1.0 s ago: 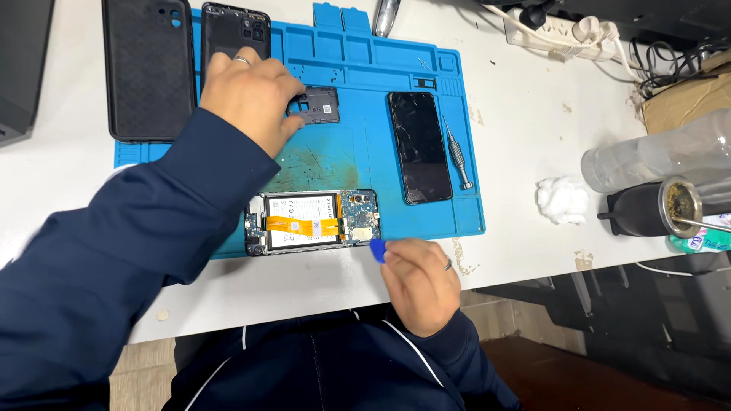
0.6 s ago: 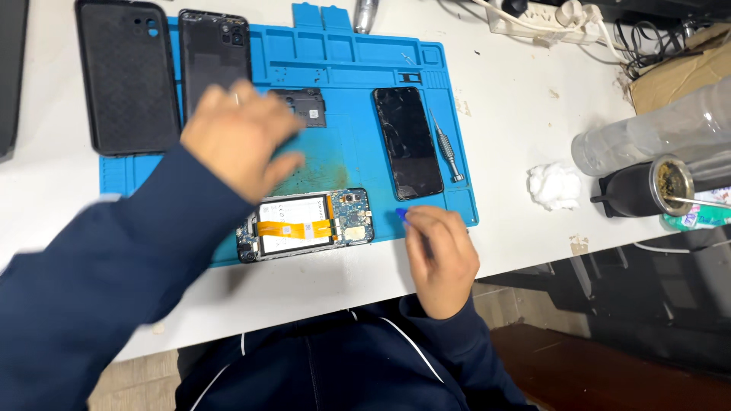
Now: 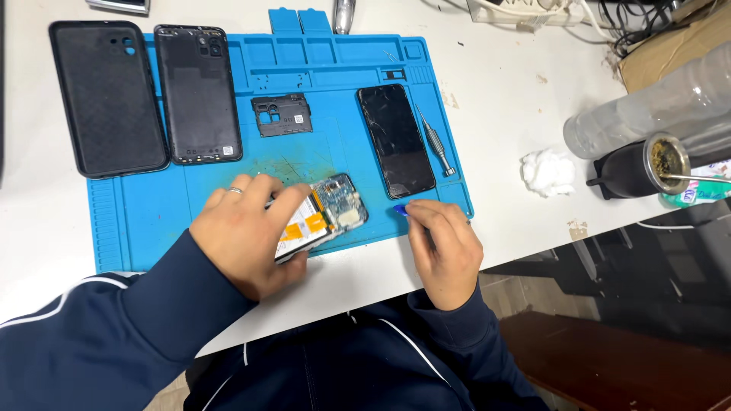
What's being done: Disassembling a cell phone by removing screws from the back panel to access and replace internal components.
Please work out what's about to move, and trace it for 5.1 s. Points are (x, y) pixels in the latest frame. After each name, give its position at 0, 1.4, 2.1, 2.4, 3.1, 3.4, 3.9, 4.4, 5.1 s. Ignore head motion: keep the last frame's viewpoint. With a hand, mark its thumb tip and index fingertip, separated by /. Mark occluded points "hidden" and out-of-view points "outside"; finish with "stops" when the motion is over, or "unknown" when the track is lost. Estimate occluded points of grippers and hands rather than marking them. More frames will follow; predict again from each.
opened phone with exposed battery and orange flex cable: (308, 220) (298, 204) stops
black motherboard cover with camera cutouts: (282, 114) (282, 114) (290, 119) (288, 117) (272, 53) (270, 47) (264, 55) stops
narrow black plastic speaker cover: hidden hidden hidden hidden (279, 120) (279, 120) (279, 120) (279, 120) (295, 77)
left hand: (304, 259)/(302, 194) (278, 231)/(276, 201) (283, 135)/(263, 104) (277, 111)/(263, 101) (257, 38)/(251, 37) (250, 28)/(249, 30) (249, 43)/(239, 35) (257, 83)/(257, 91) (276, 82)/(274, 74)
right hand: (416, 211)/(407, 209) (312, 266)/(323, 218) (323, 264)/(330, 224) stops

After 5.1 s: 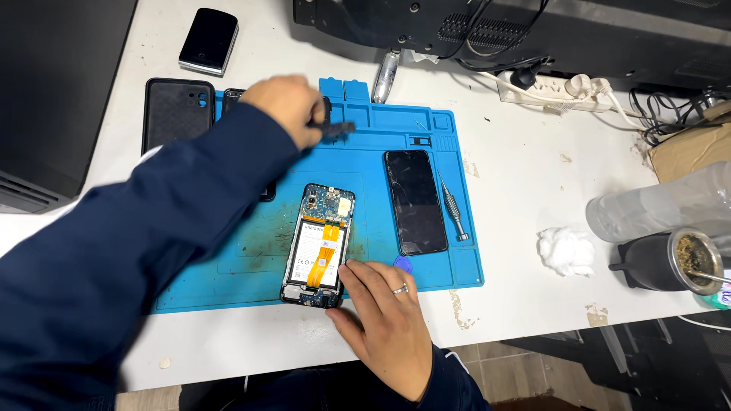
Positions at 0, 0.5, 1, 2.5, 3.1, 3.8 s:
opened phone with exposed battery and orange flex cable: (318, 245) (318, 245) (318, 245) (312, 237) (306, 208) (300, 221)
narrow black plastic speaker cover: (332, 130) (347, 118) (351, 120) (339, 112) stops
left hand: (315, 134)/(315, 127) (332, 104)/(345, 102) (342, 113)/(362, 109) (304, 290)/(294, 250) (299, 256)/(294, 231) (294, 272)/(288, 244)
right hand: (329, 307)/(343, 271) (328, 308)/(342, 273) (327, 307)/(341, 272) (326, 296)/(335, 256) (318, 281)/(328, 223) (318, 286)/(317, 246)

